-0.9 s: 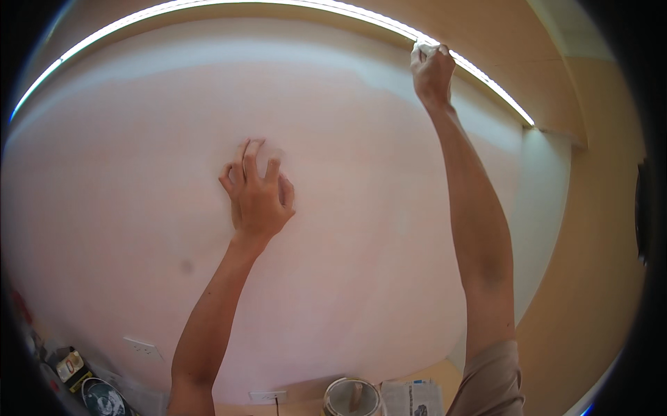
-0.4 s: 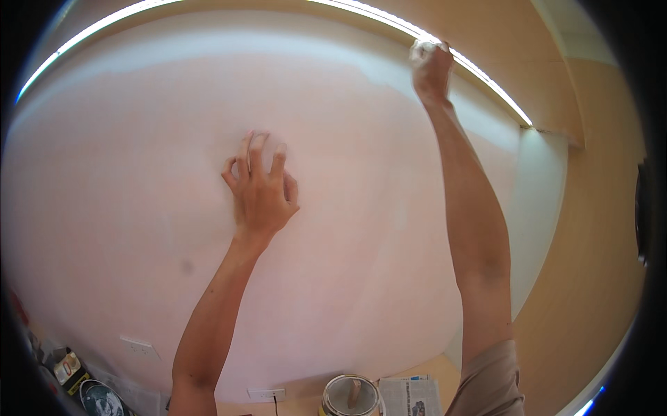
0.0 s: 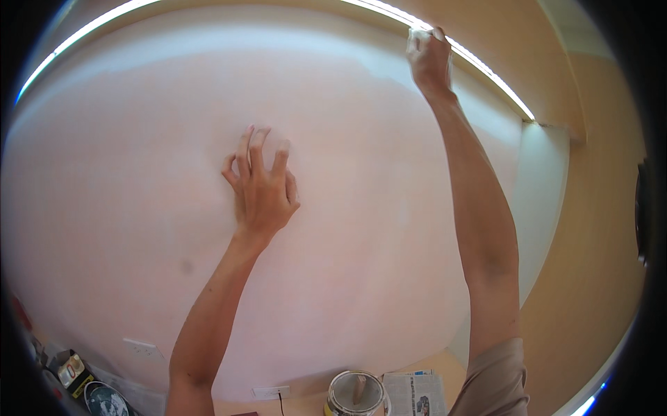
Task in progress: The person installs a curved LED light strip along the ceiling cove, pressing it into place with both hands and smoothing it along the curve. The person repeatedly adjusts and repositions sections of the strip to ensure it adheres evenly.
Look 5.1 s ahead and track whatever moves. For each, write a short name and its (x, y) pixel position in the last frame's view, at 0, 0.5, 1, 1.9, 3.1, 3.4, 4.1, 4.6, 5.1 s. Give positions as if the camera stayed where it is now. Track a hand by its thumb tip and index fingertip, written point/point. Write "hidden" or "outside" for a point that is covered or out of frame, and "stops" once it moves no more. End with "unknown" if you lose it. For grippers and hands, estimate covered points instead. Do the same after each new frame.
small folded piece of sandpaper: (421, 34) (410, 30) (419, 31) (405, 26) (431, 36) (430, 50) (465, 177) (479, 156) (457, 66)
left hand: (283, 173)/(289, 146) (287, 170)/(297, 143) (292, 172)/(302, 143) (296, 171)/(306, 141) (303, 174)/(313, 142) (293, 172)/(300, 136) (364, 57)/(362, 20) (387, 64)/(398, 30) (401, 68)/(424, 43)
right hand: (418, 37)/(419, 42) (410, 35)/(412, 43) (413, 35)/(414, 37) (410, 33)/(410, 34) (414, 30)/(421, 41) (427, 51)/(428, 46) (463, 174)/(461, 165) (474, 153)/(475, 141) (451, 69)/(453, 57)

